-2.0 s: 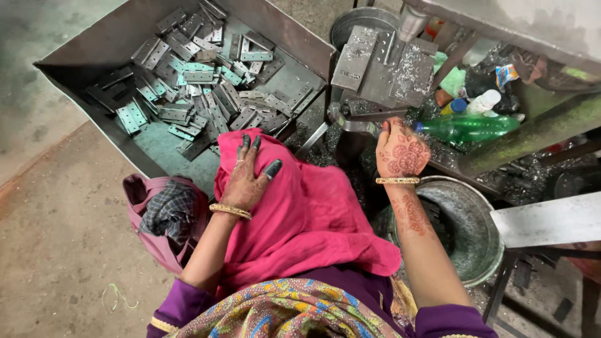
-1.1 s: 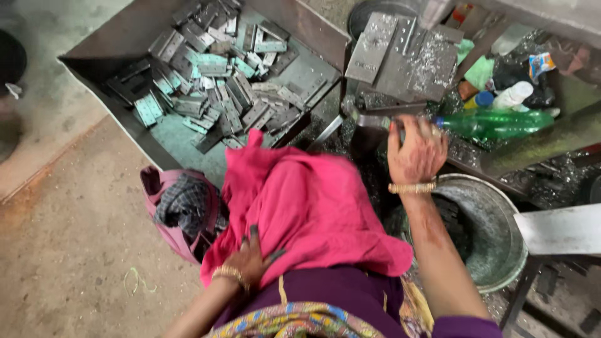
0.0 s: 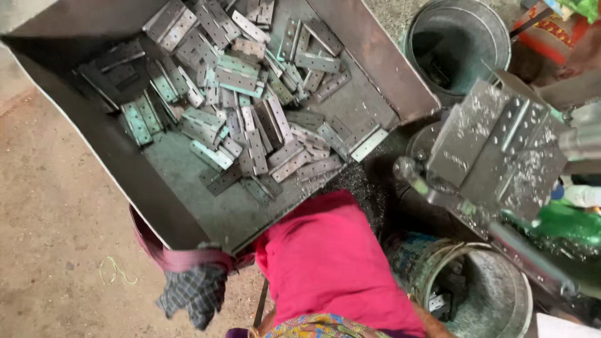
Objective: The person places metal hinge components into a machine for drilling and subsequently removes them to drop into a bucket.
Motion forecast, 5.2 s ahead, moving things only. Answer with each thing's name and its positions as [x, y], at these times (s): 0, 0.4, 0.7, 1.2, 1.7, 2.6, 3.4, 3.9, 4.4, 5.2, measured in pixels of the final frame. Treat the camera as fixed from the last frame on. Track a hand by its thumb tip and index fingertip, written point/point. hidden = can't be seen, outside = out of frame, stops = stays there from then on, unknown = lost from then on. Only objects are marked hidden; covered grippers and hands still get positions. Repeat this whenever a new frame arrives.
pink cloth: [333, 268] [333, 268] [333, 268] [314, 272] [309, 261] [317, 247] [345, 199] [366, 236] [328, 230] [328, 230]
metal drill lever: [488, 228] [488, 228] [488, 228] [488, 228] [488, 228] [488, 228] [488, 228] [488, 228] [488, 228] [533, 237]
left hand: [263, 277]/[268, 274] [249, 264]/[268, 260] [252, 278]/[273, 270] [223, 311]/[244, 296] [244, 298]/[253, 290] [271, 284]/[272, 270] [279, 258]/[271, 237] [256, 311]/[249, 287] [151, 329]/[144, 317] [309, 141]/[304, 129]
right hand: [392, 283]/[384, 285] [387, 227]/[392, 217] [398, 242]/[403, 224] [401, 290]/[403, 275] [395, 287]/[395, 277] [397, 275]/[398, 263] [426, 238]/[426, 229] outside/[456, 311] [498, 309]/[500, 286] [522, 278]/[529, 261]

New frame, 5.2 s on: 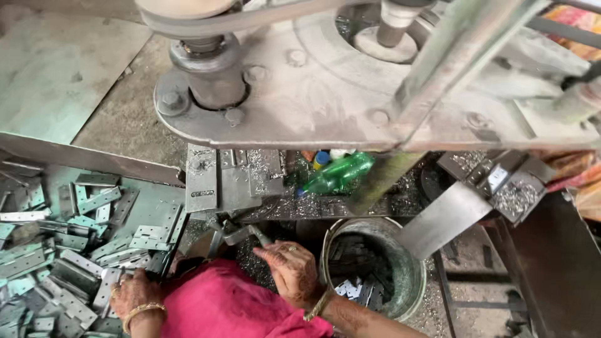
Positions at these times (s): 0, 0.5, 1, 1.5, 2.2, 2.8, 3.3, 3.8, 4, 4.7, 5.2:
metal drill lever: [252, 233] [236, 244] [236, 247] [251, 240] [268, 233] [277, 246] [277, 246] [278, 238] [277, 233] [276, 231] [275, 214]
steel hinge: [233, 160] [233, 160] [233, 160] [233, 160] [233, 160] [226, 140] [224, 135] hidden hidden hidden hidden
steel hinge: [108, 289] [107, 284] [160, 260] [249, 237] [240, 175] [239, 165] [240, 161] [238, 153] [236, 146] [239, 155] [240, 171]
left hand: [153, 276]/[144, 270] [133, 288]/[131, 279] [174, 266]/[152, 256] [256, 249]/[245, 227] [236, 184]/[233, 169] [244, 180]/[240, 174] [241, 181]/[240, 175] [240, 175]/[239, 170] [241, 168]/[238, 160] [256, 173]/[253, 168] [245, 193]/[242, 193]
right hand: [274, 258]/[260, 247] [269, 253]/[255, 245] [236, 277]/[227, 242] [263, 261]/[257, 232] [279, 253]/[278, 228] [287, 270]/[289, 241] [289, 271]/[290, 244] [296, 262]/[296, 243] [294, 258]/[294, 243] [282, 250]/[277, 229] [287, 234]/[286, 226]

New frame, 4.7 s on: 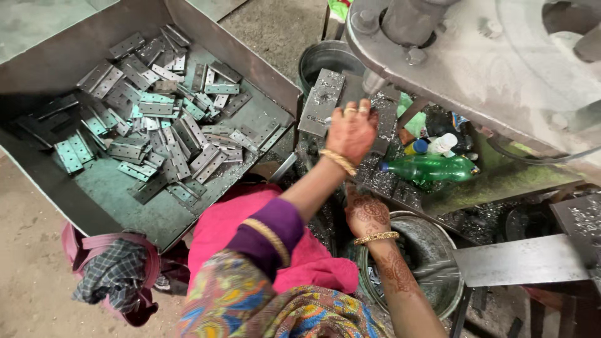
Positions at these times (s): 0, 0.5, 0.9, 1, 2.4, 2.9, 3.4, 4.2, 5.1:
metal drill lever: [349, 188] [352, 174] [348, 189] [350, 184] [338, 190] [339, 195] [337, 202] [338, 178] [343, 193]
steel hinge: [357, 105] [347, 120] [354, 116] [354, 118] [344, 131] [350, 106] [350, 98] [347, 90] [347, 90]
steel hinge: [270, 136] [270, 136] [270, 136] [270, 136] [270, 136] [270, 136] [270, 136] [281, 136] [341, 124]
left hand: [362, 129]/[359, 124] [341, 142]/[336, 141] [346, 136]/[344, 129] [343, 139]/[342, 124] [318, 160]/[317, 139] [341, 128]/[340, 115] [342, 120]/[341, 110] [273, 145]/[271, 128] [341, 137]/[337, 134]
right hand: [348, 206]/[351, 186] [356, 195]/[357, 189] [355, 214]/[360, 192] [356, 204]/[360, 186] [339, 203]/[348, 190] [340, 224]/[352, 210] [339, 228]/[350, 208] [350, 192]/[359, 171] [337, 207]/[349, 191]

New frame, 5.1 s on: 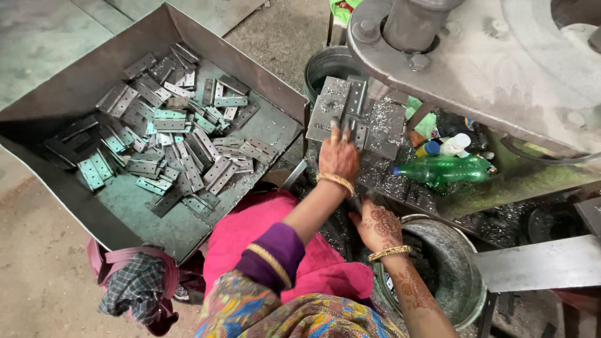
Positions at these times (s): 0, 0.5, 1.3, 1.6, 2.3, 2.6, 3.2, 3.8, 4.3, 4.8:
steel hinge: [357, 97] [364, 85] hidden hidden hidden hidden hidden hidden hidden hidden
steel hinge: [353, 131] [359, 116] [362, 107] [362, 98] [373, 102] [362, 154] [357, 134] [359, 116] [359, 106] [356, 103]
left hand: [354, 143]/[349, 139] [354, 135]/[351, 128] [351, 131]/[350, 126] [358, 123]/[354, 117] [362, 124]/[359, 116] [349, 165]/[354, 154] [351, 157]/[347, 151] [356, 138]/[352, 127] [355, 129]/[355, 116] [354, 133]/[352, 119]
right hand: [351, 214]/[363, 197] [356, 228]/[368, 212] [358, 228]/[368, 203] [359, 224]/[368, 203] [368, 226]/[376, 207] [370, 210]/[372, 208] [367, 207]/[370, 208] [362, 217]/[370, 203] [356, 227]/[366, 205] [352, 231]/[363, 209]

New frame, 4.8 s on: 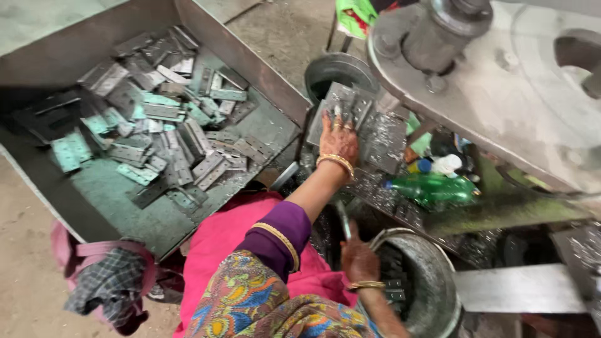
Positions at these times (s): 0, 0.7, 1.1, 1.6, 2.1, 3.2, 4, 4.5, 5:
metal drill lever: [343, 216] [351, 211] [349, 208] [352, 215] [347, 211] [347, 197] [360, 202] [351, 202] [342, 213]
steel hinge: [360, 113] [367, 108] [367, 108] [367, 108] [369, 93] hidden hidden hidden hidden
steel hinge: [253, 149] [259, 139] [258, 131] [354, 148] [359, 122] [363, 109] [368, 133] [358, 128] [360, 122]
left hand: [354, 142]/[351, 128] [282, 137]/[285, 123] [267, 138]/[266, 139] [355, 162]/[352, 157] [354, 140]/[353, 129] [355, 130]/[353, 118] [375, 143]/[370, 136] [354, 148]/[351, 137] [351, 144]/[352, 129]
right hand: [343, 238]/[354, 217] [353, 239]/[363, 211] [351, 242]/[362, 212] [352, 235]/[359, 212] [348, 239]/[360, 215] [354, 224]/[358, 208] [358, 218]/[360, 202] [356, 225]/[362, 207] [347, 237]/[357, 218]

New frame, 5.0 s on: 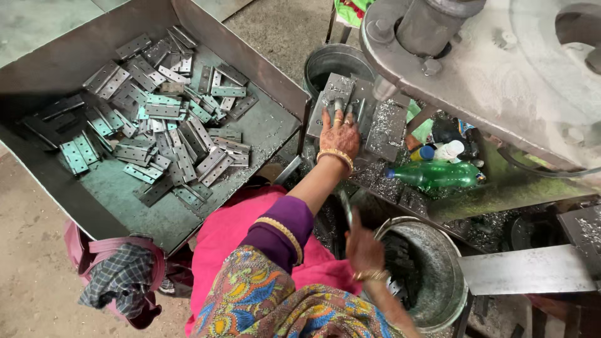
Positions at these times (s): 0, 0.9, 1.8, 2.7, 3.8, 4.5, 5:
metal drill lever: [345, 205] [340, 204] [358, 202] [355, 203] [348, 208] [351, 198] [344, 209]
steel hinge: [359, 113] [354, 96] [373, 100] [373, 100] [373, 90] hidden hidden
steel hinge: [214, 166] [214, 166] [229, 160] [364, 132] [361, 117] [361, 111] [363, 101]
left hand: [351, 136]/[352, 120] [354, 124]/[351, 114] [241, 159]/[237, 146] [353, 141]/[352, 126] [358, 138]/[355, 129] [356, 130]/[353, 123] [358, 124]/[357, 112]
right hand: [351, 228]/[360, 209] [347, 229]/[353, 203] [359, 233]/[368, 203] [355, 226]/[362, 197] [353, 234]/[362, 206] [355, 225]/[362, 214] [349, 237]/[356, 211]

